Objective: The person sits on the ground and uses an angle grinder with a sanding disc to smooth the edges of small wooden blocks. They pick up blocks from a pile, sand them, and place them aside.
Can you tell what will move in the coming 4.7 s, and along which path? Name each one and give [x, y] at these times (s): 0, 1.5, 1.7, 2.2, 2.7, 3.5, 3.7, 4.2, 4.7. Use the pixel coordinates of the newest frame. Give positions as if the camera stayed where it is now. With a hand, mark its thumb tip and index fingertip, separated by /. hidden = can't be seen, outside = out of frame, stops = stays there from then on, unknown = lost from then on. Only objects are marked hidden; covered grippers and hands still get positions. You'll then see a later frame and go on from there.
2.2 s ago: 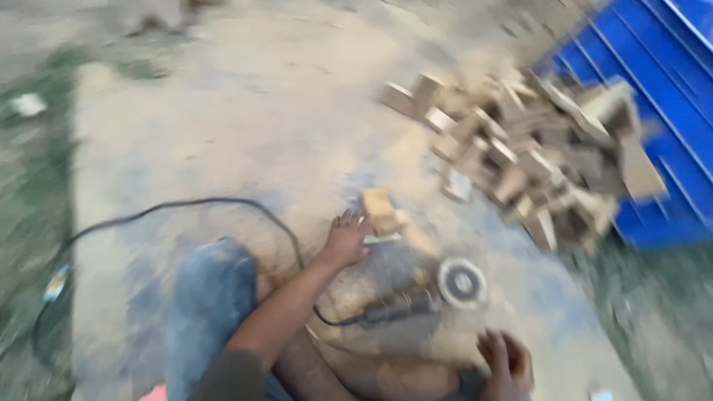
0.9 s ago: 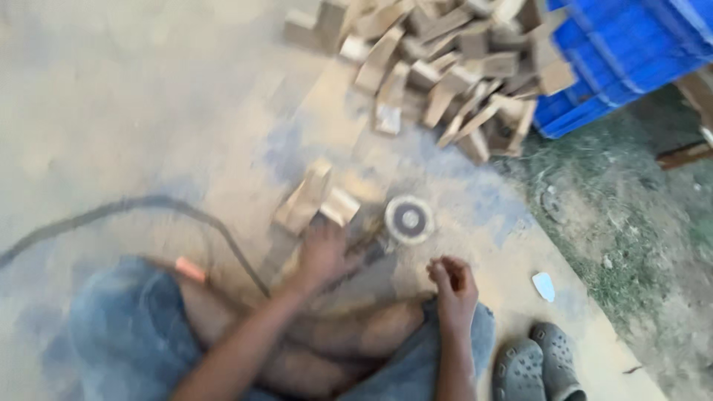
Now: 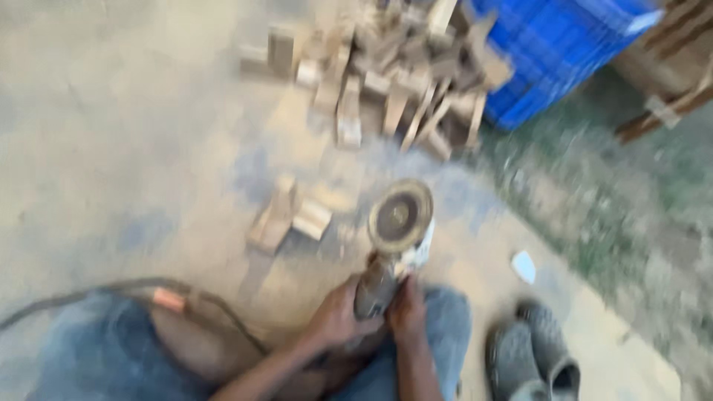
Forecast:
gray angle grinder with red sanding disc: [384, 271] [383, 272] [366, 260] [367, 273] [351, 260] [313, 233] [311, 241] [312, 259] [339, 258]
three-pronged wooden block: [287, 215] [287, 215] [287, 215] [287, 215] [290, 221] [263, 215] stops
left hand: [379, 318]/[367, 275] [370, 343]/[364, 302] [362, 325]/[359, 290] [280, 204]/[301, 180] [283, 198]/[284, 196] [291, 207]/[290, 204] [294, 204]/[293, 204] [290, 200]/[290, 203] [288, 197]/[288, 200]
right hand: [415, 269]/[392, 251] [406, 288]/[388, 261] [393, 267]/[375, 251] [392, 272]/[375, 260] [361, 249]/[359, 246] [312, 225]/[312, 226] [312, 231]/[312, 230] [315, 252]/[316, 248] [348, 243]/[343, 244]

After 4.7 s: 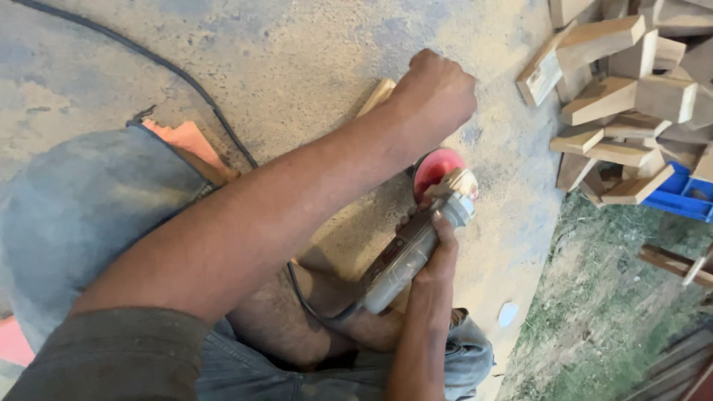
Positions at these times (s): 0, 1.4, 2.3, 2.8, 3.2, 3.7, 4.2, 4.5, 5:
gray angle grinder with red sanding disc: [423, 236] [413, 204] [405, 237] [423, 215] [432, 239] [410, 225] [397, 203] [394, 204] [389, 208]
three-pronged wooden block: [381, 97] hidden [414, 149] [402, 152] [401, 156] [418, 96] [428, 107] [425, 110] [427, 119]
left hand: [427, 106]/[426, 110] [420, 123]/[416, 121] [416, 104]/[415, 108] [418, 99]/[416, 103] [397, 85]/[398, 90] [380, 129]/[377, 131] [368, 134]/[367, 129] stops
right hand: [436, 215]/[423, 201] [425, 188]/[415, 174] [414, 222]/[404, 206] [439, 199]/[428, 186] [450, 218]/[440, 205] [419, 206]/[412, 189] [394, 191]/[391, 179] [391, 188]/[390, 179] [385, 191]/[385, 180]

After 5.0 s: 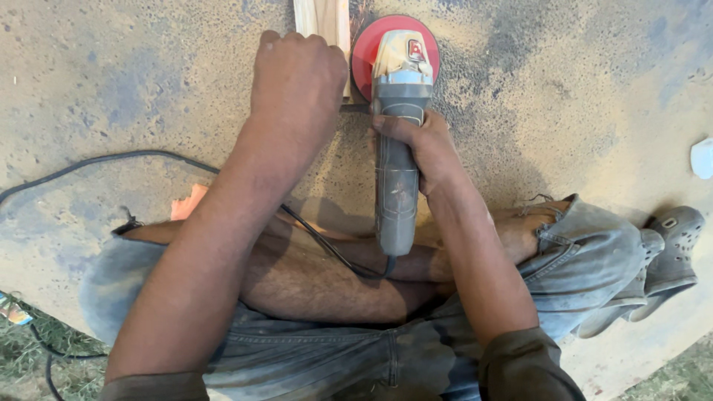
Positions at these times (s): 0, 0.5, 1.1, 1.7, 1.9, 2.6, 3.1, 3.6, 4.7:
gray angle grinder with red sanding disc: [398, 136] [397, 146] [424, 127] [407, 124] [406, 130] [412, 153] [449, 166] [414, 128] [461, 148]
three-pronged wooden block: [324, 31] [326, 35] [328, 26] [324, 7] [326, 6] [330, 4] [376, 53] [331, 2] [384, 50]
left hand: [320, 83]/[323, 78] [311, 82]/[316, 77] [336, 71]/[330, 80] [345, 70]/[346, 75] [348, 65]/[348, 71] [346, 62]/[347, 61] [339, 66]/[342, 65] [354, 70]/[352, 67] [336, 52]/[345, 47]
right hand: [377, 123]/[379, 110] [379, 137]/[383, 125] [404, 117]/[406, 106] [383, 117]/[386, 106] [384, 120]/[387, 110] [393, 147]/[394, 132] [439, 149]/[434, 136] [405, 117]/[400, 95] [458, 120]/[449, 109]

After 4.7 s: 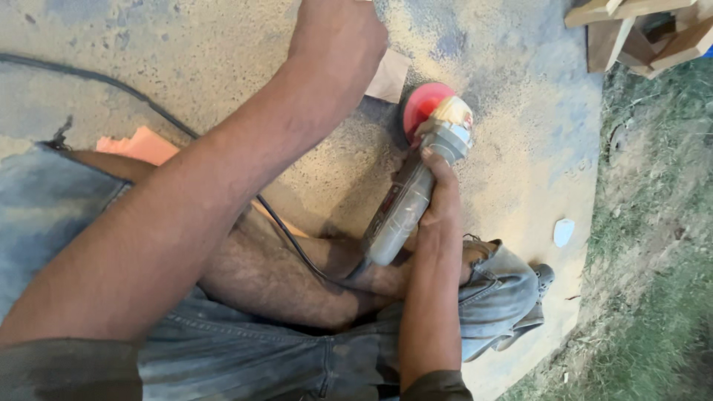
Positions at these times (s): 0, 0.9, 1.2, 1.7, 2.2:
gray angle grinder with red sanding disc: [419, 178] [426, 176] [413, 165] [382, 141] [372, 143]
three-pronged wooden block: [385, 69] [305, 23] [286, 31] [282, 17] [267, 22]
left hand: [342, 52]/[351, 51] [361, 72]/[342, 63] [355, 59]/[357, 36] [329, 70]/[339, 56] [327, 68]/[344, 52]
right hand: [425, 153]/[417, 142] [434, 154]/[425, 143] [416, 153]/[412, 136] [372, 129]/[371, 115] [357, 131]/[360, 122]

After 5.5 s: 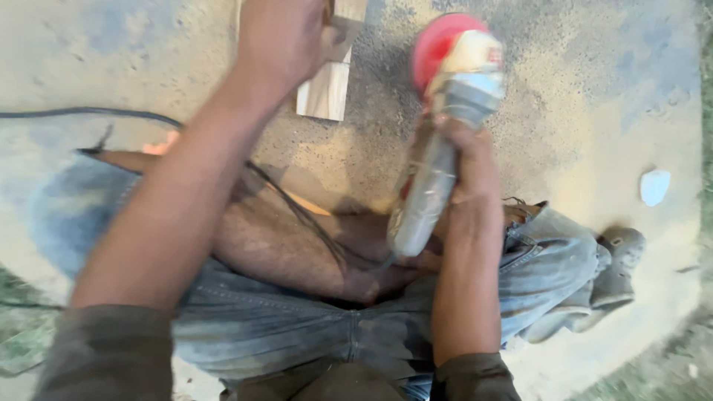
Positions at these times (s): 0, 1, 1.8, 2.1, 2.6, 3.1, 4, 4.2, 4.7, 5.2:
gray angle grinder with red sanding disc: [443, 139] [538, 134] [456, 142] [456, 144] [455, 146] [496, 169] [545, 186] [540, 164] [508, 161] [534, 168]
three-pronged wooden block: [329, 61] [388, 34] [424, 7] outside outside [444, 21] [441, 57] [407, 50] [360, 14] [395, 3]
left hand: [324, 36]/outside [344, 70]/[336, 44] [391, 62]/[395, 33] [401, 52]/[392, 37] [406, 51]/[400, 47] [396, 50]/[396, 56] [376, 69]/[396, 56] [333, 76]/[355, 62] [359, 49]/[334, 36] [370, 61]/[369, 30]
right hand: [438, 123]/[433, 106] [558, 109]/[542, 87] [448, 127]/[434, 105] [447, 123]/[436, 105] [455, 125]/[438, 113] [504, 137]/[477, 125] [567, 155]/[542, 146] [563, 138]/[542, 125] [531, 138]/[508, 124] [576, 157]/[532, 127]

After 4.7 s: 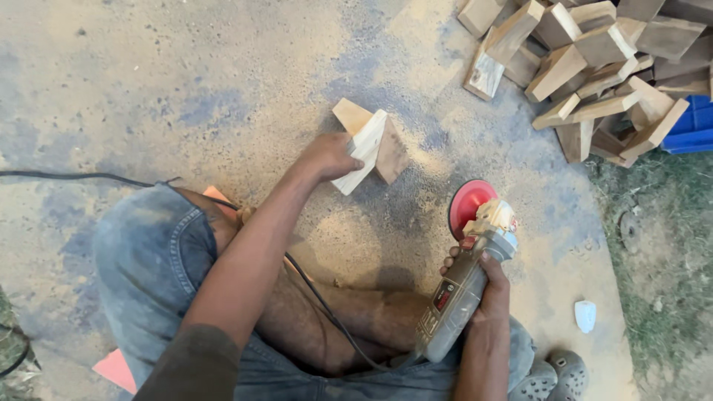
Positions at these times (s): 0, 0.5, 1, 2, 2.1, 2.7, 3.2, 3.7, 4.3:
gray angle grinder with red sanding disc: [468, 271] [486, 277] [419, 249] [447, 267] [446, 264] [413, 269] [462, 289] [464, 259] [455, 261]
three-pronged wooden block: [370, 146] [395, 145] [394, 142] [399, 149] [399, 149] [387, 156] [393, 155] [352, 152] [339, 155]
left hand: [365, 167]/[348, 155] [371, 177]/[373, 157] [367, 178]/[371, 165] [360, 177]/[377, 161] [359, 177]/[376, 161] [366, 182]/[366, 168] [364, 180]/[364, 163] [345, 194]/[332, 178] [356, 150]/[353, 126]
right hand: [485, 255]/[468, 242] [515, 272]/[485, 246] [422, 233]/[410, 220] [450, 243]/[437, 235] [448, 239]/[434, 231] [409, 255]/[404, 240] [475, 264]/[459, 256] [484, 243]/[471, 231] [473, 247]/[459, 233]

